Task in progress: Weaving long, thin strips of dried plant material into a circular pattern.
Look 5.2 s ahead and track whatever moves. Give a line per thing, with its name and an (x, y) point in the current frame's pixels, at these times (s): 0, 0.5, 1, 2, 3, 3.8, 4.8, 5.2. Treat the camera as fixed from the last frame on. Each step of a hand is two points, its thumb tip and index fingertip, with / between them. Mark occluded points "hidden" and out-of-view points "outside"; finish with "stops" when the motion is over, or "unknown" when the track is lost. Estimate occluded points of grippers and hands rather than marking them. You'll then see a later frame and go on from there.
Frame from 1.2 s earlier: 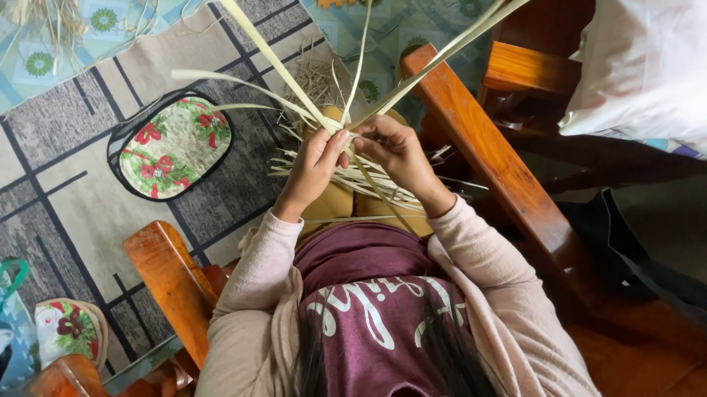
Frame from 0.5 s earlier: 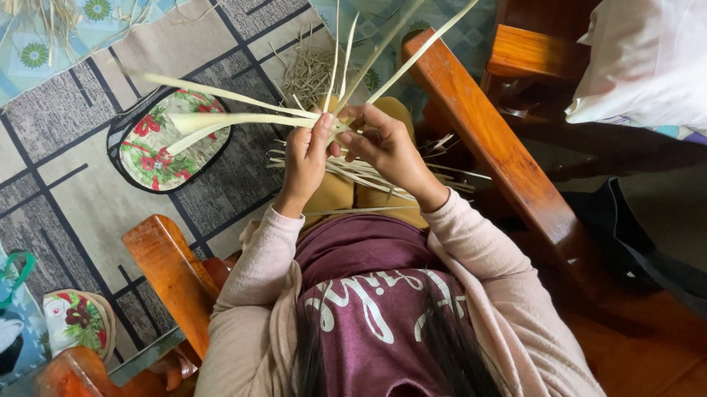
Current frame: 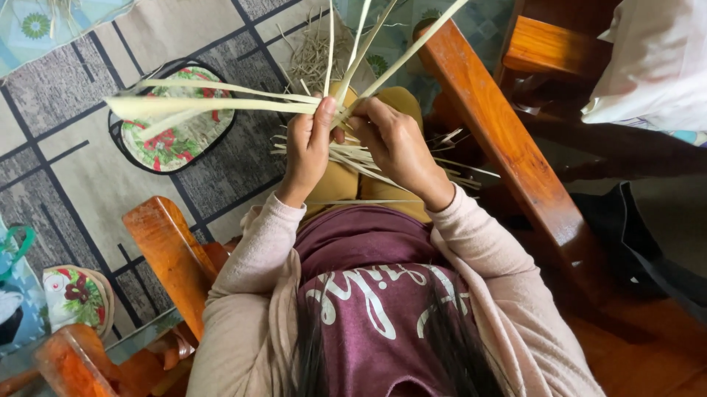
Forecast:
star-shaped weaving of pale plant strips: (335, 110) (295, 104) (165, 101) (148, 106) (159, 103) (157, 106) (161, 59) (260, 27)
single thin dried plant strip: hidden hidden hidden (323, 103) (324, 57) hidden outside outside
left hand: (327, 102)/(341, 116) (292, 98)/(310, 114) (155, 91)/(177, 109) (133, 100)/(147, 101) (143, 96)/(155, 99) (143, 104)/(142, 104) (149, 56)/(172, 56) (253, 25)/(270, 35)
right hand: (348, 120)/(351, 117) (339, 136)/(349, 142) (379, 134)/(381, 136) (333, 138)/(339, 137) (335, 69)/(335, 73) unknown

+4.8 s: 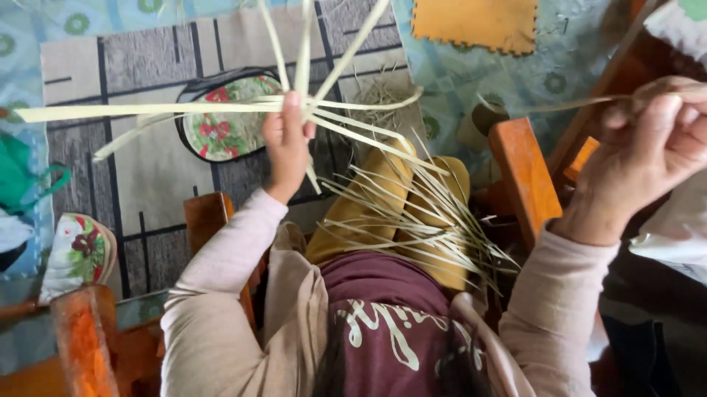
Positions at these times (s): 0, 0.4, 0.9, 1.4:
star-shaped weaving of pale plant strips: (300, 106) (397, 112) (436, 140) (436, 139)
single thin dried plant strip: (574, 105) outside (534, 56) (534, 85)
left hand: (295, 103)/(308, 105) (394, 110)/(401, 119) (434, 142)/(439, 151) (432, 137)/(434, 157)
right hand: (667, 90)/(664, 102) outside (484, 96)/(488, 113) (475, 124)/(474, 125)

